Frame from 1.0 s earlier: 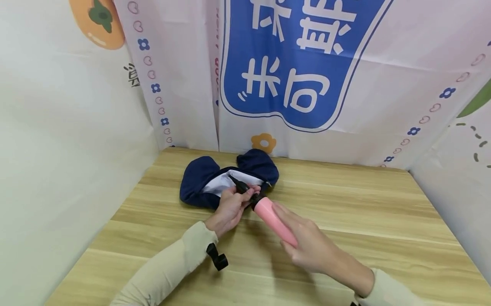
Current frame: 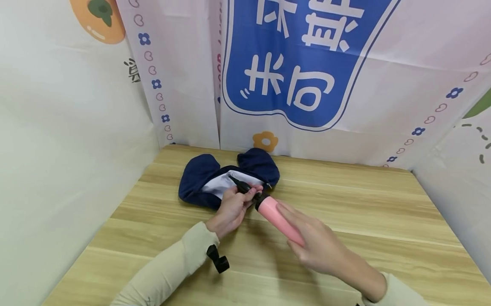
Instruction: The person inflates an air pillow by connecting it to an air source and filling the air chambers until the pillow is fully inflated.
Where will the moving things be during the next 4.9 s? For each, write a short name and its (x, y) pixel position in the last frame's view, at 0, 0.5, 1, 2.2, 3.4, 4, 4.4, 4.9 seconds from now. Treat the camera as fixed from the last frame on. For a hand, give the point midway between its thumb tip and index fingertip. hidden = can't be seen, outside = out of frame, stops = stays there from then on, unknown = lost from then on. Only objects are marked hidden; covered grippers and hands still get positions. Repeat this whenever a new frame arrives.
pink hand air pump: (273, 212) (295, 225) (272, 214) (285, 220) (294, 226) (271, 213) (300, 228) (270, 212)
right hand: (277, 222) (301, 237) (275, 222) (291, 233) (301, 243) (277, 227) (309, 246) (278, 228)

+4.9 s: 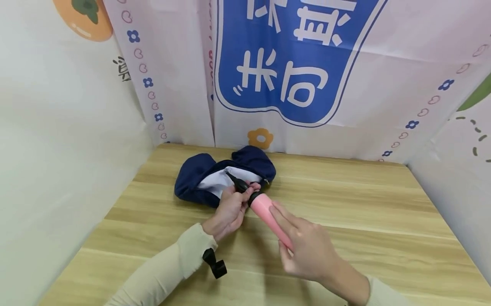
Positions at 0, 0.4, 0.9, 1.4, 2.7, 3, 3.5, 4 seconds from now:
pink hand air pump: (264, 211) (283, 221) (276, 217) (274, 210) (283, 217) (276, 214) (271, 211) (283, 215)
left hand: (249, 186) (245, 183) (247, 186) (244, 180) (239, 181) (241, 184) (240, 181) (241, 180)
right hand: (272, 226) (290, 237) (281, 232) (279, 224) (289, 231) (282, 226) (275, 225) (290, 231)

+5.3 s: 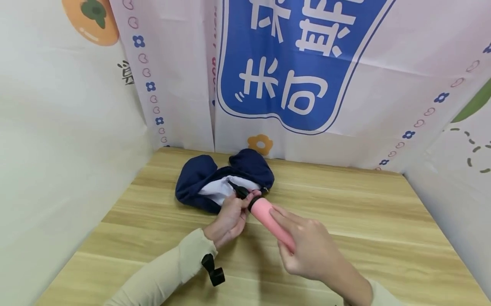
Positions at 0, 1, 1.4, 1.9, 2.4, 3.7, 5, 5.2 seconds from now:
pink hand air pump: (265, 216) (267, 218) (275, 219) (274, 221) (270, 218) (292, 228) (280, 222) (265, 213)
left hand: (247, 193) (243, 191) (240, 184) (244, 189) (246, 187) (244, 184) (246, 186) (246, 187)
right hand: (270, 227) (271, 230) (279, 237) (277, 235) (272, 231) (299, 245) (284, 236) (269, 225)

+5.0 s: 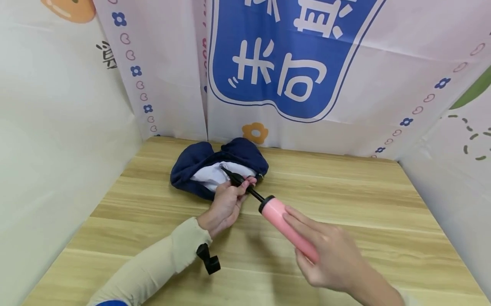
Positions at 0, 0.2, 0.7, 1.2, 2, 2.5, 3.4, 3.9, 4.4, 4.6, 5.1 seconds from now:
pink hand air pump: (277, 216) (261, 207) (285, 218) (269, 209) (284, 218) (263, 204) (249, 205) (279, 221) (244, 205) (253, 207) (266, 219)
left hand: (241, 179) (241, 180) (238, 174) (245, 184) (243, 176) (236, 175) (232, 181) (228, 176) (226, 181) (226, 178) (230, 185)
right hand: (282, 231) (266, 220) (289, 233) (276, 222) (289, 231) (266, 219) (252, 216) (280, 236) (247, 214) (255, 221) (269, 231)

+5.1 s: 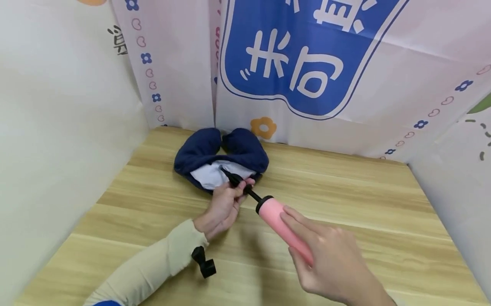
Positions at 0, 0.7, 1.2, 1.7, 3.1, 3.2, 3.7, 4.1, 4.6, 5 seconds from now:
pink hand air pump: (275, 217) (282, 220) (258, 202) (280, 219) (267, 213) (273, 217) (270, 213) (280, 223) (268, 215) (289, 233)
left hand: (239, 180) (235, 174) (237, 174) (235, 174) (246, 183) (246, 182) (249, 183) (245, 183) (251, 190) (253, 187)
right hand: (280, 229) (286, 238) (260, 216) (283, 235) (271, 224) (277, 230) (273, 222) (282, 236) (272, 227) (290, 249)

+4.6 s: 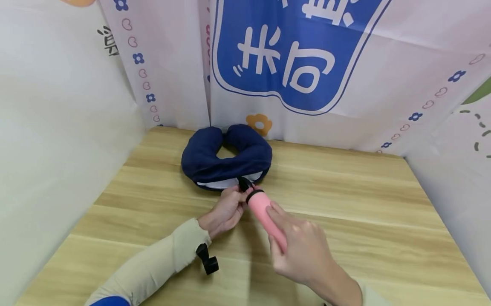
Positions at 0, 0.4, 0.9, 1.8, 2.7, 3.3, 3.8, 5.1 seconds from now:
pink hand air pump: (262, 212) (283, 229) (266, 215) (271, 217) (271, 221) (268, 214) (278, 214) (280, 201)
left hand: (245, 188) (247, 184) (248, 185) (247, 184) (242, 184) (243, 190) (237, 187) (230, 175)
right hand: (265, 224) (282, 244) (269, 230) (271, 232) (271, 239) (270, 230) (279, 226) (280, 202)

